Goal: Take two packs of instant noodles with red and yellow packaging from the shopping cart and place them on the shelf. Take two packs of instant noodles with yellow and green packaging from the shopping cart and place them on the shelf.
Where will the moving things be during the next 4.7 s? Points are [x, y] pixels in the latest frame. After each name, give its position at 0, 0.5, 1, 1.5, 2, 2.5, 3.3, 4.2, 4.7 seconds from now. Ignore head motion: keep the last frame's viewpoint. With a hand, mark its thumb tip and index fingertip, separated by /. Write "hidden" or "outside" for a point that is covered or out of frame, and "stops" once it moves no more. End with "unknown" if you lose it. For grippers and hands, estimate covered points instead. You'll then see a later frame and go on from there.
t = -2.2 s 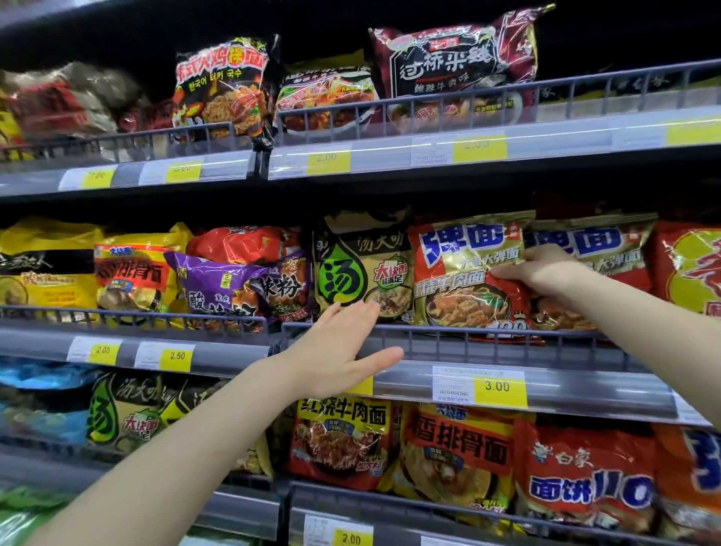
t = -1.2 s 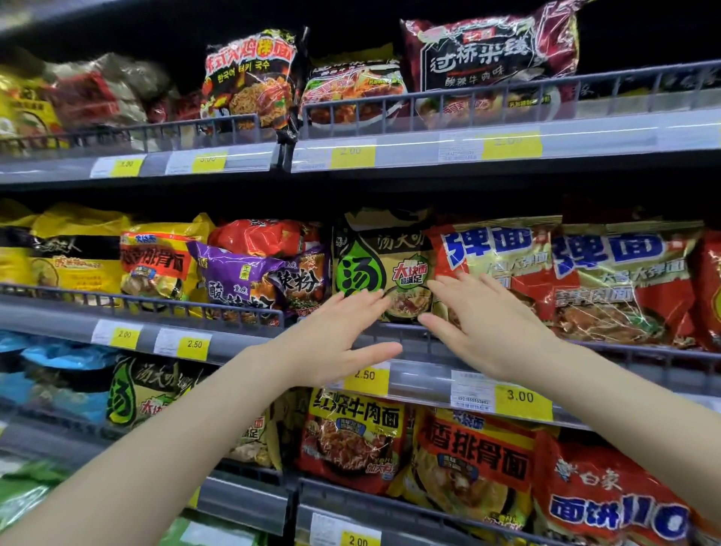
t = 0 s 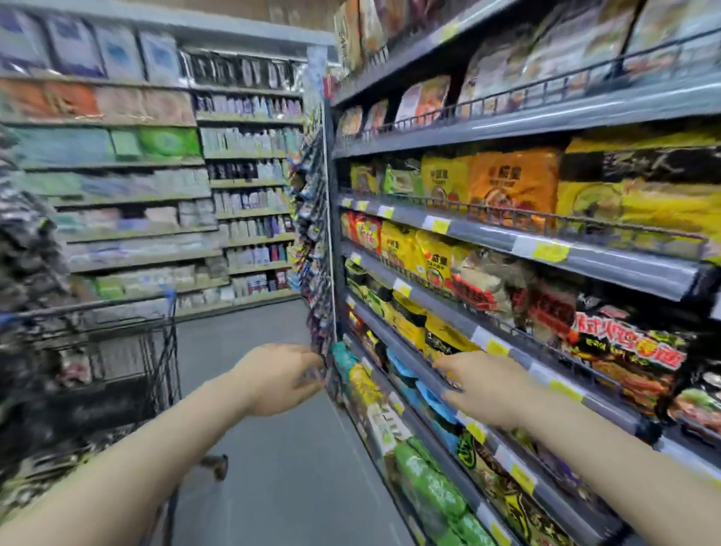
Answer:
Tang Daka noodle pack with green droplet: hidden hidden [123, 463] [123, 463] [123, 463] [123, 463] [123, 463] [113, 467] [94, 439]
left hand: [331, 380]/[323, 365] [24, 446]/[40, 413] outside outside outside outside outside outside outside
right hand: [438, 384]/[428, 357] [206, 389]/[204, 361] outside outside/[1, 371] [37, 358]/[45, 346] [81, 401]/[87, 395] [132, 462]/[152, 456] [113, 469]/[128, 466] [100, 425]/[115, 416]

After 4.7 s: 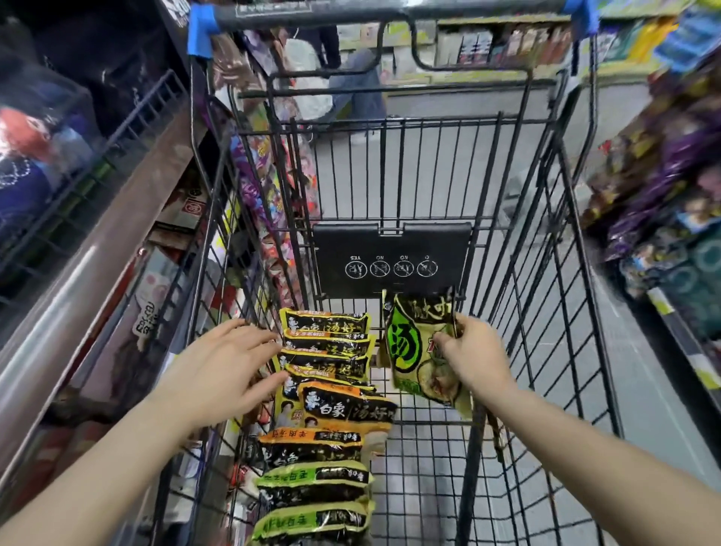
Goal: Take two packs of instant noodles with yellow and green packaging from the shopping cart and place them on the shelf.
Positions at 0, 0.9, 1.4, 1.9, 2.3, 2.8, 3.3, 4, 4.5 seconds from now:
Tang Daka noodle pack with green droplet: [424, 350] [553, 278] [566, 270] [572, 268] [645, 248] hidden hidden hidden hidden
Tang Daka noodle pack with yellow droplet: [431, 331] [428, 346] [427, 343] [441, 353] [442, 323] outside hidden hidden hidden
left hand: [290, 374]/[271, 369] [413, 342]/[376, 320] [410, 339]/[393, 317] [433, 345]/[428, 335] [415, 298]/[407, 294] outside/[672, 4] unknown
right hand: [437, 330]/[447, 309] [579, 263]/[591, 258] [593, 255]/[606, 251] [599, 254]/[614, 249] [694, 229]/[720, 220] unknown

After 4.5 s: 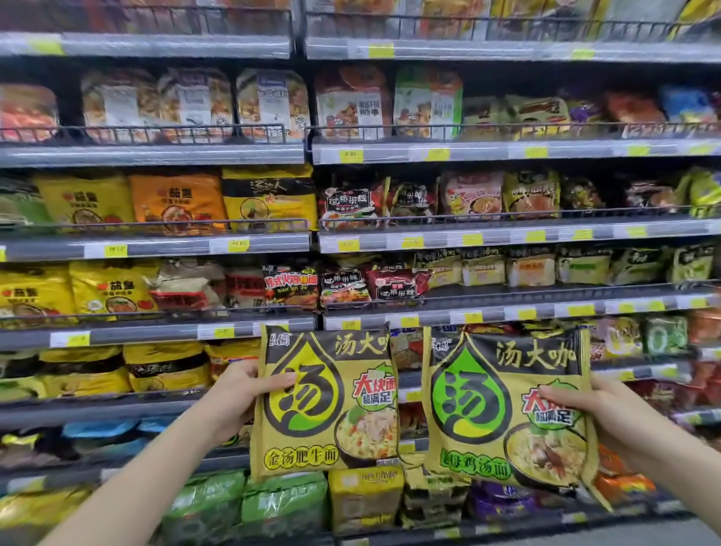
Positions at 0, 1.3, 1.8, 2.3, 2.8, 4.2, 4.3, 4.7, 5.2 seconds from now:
Tang Daka noodle pack with green droplet: [509, 408] [398, 378] [397, 389] [391, 345] [360, 352] [369, 363] [369, 363] hidden hidden
Tang Daka noodle pack with yellow droplet: [327, 401] [329, 379] [335, 390] [323, 387] [312, 387] [330, 381] [333, 381] [352, 358] [358, 350]
left hand: [308, 385]/[297, 377] [320, 382]/[313, 369] [328, 396]/[323, 382] [318, 398]/[308, 376] [301, 389]/[302, 384] [317, 382]/[316, 374] [320, 380]/[319, 374] [317, 373]/[325, 371] [321, 391]/[323, 375]
right hand: [533, 394]/[530, 392] [407, 382]/[405, 373] [402, 384]/[404, 386] [410, 342]/[409, 342] [365, 346]/[371, 336] [351, 372]/[346, 371] [350, 376]/[348, 372] [366, 356]/[366, 354] [369, 348]/[374, 348]

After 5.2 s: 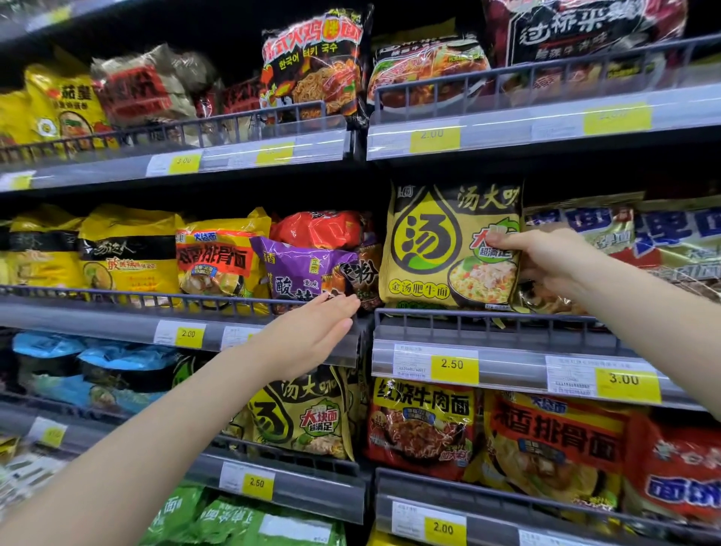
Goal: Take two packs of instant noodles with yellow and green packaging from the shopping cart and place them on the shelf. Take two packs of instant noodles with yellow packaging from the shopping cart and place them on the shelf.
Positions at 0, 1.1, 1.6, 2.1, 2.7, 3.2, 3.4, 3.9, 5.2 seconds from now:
Tang Daka noodle pack with yellow droplet: [453, 245] [442, 265] [448, 256] [448, 256] [448, 256] [448, 256] [448, 256] hidden hidden
left hand: [350, 314]/[363, 288] [350, 316]/[362, 293] [351, 317]/[363, 293] [364, 349]/[362, 298] [246, 177]/[267, 190] outside unknown
right hand: [482, 239]/[495, 243] [466, 263]/[499, 267] [453, 273]/[464, 211] [355, 298]/[364, 262] [289, 135]/[327, 203] outside outside unknown

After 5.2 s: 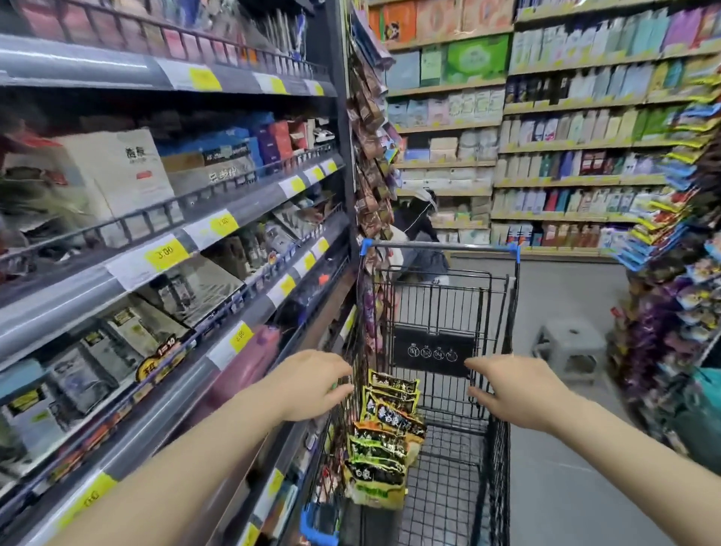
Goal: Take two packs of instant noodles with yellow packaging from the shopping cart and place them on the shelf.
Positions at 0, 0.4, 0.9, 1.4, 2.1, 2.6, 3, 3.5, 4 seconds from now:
yellow Baixiang chicken soup noodle pack: [375, 486] [375, 486] [375, 486] [375, 486] [388, 474] [432, 422] [446, 419] [447, 416] [450, 404]
yellow Baixiang chicken soup noodle pack: [376, 460] [376, 460] [376, 460] [376, 460] [376, 460] [376, 460] [378, 459] [389, 469] [394, 456]
left hand: [353, 382]/[344, 378] [355, 376]/[349, 373] [352, 419]/[356, 416] [352, 436]/[350, 432] [348, 443]/[344, 434] [374, 445]/[368, 441] [367, 465]/[357, 461] [381, 472]/[368, 462] [391, 452]/[383, 446]
right hand: [463, 377]/[457, 352] [419, 375]/[421, 361] [411, 461]/[421, 450] [386, 488]/[404, 465] [393, 471]/[400, 466] [437, 412]/[440, 417] [452, 409]/[455, 412] [455, 407]/[456, 409] [460, 396]/[461, 399]

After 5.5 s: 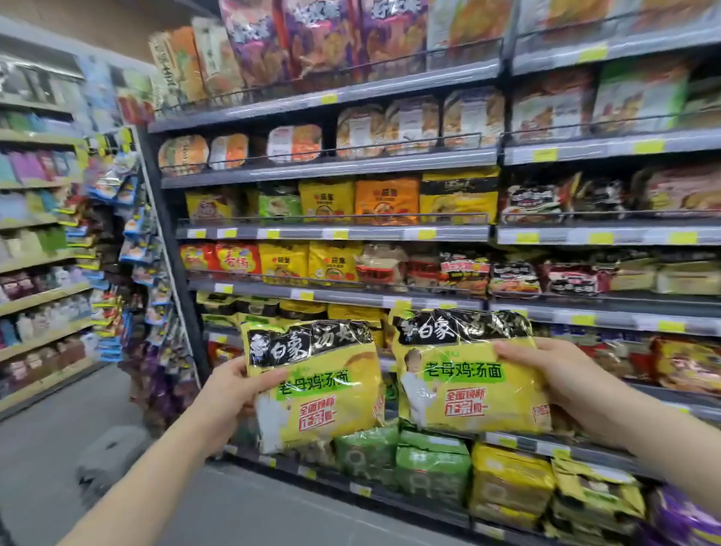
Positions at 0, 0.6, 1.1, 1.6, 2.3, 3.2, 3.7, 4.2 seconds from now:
yellow Baixiang chicken soup noodle pack: [471, 370] outside outside outside outside outside outside outside
yellow Baixiang chicken soup noodle pack: [314, 383] [680, 358] outside outside outside outside outside outside
left hand: [295, 379]/[285, 367] [643, 334]/[620, 334] outside outside outside outside outside outside
right hand: [488, 350]/[484, 356] outside outside outside outside outside outside outside

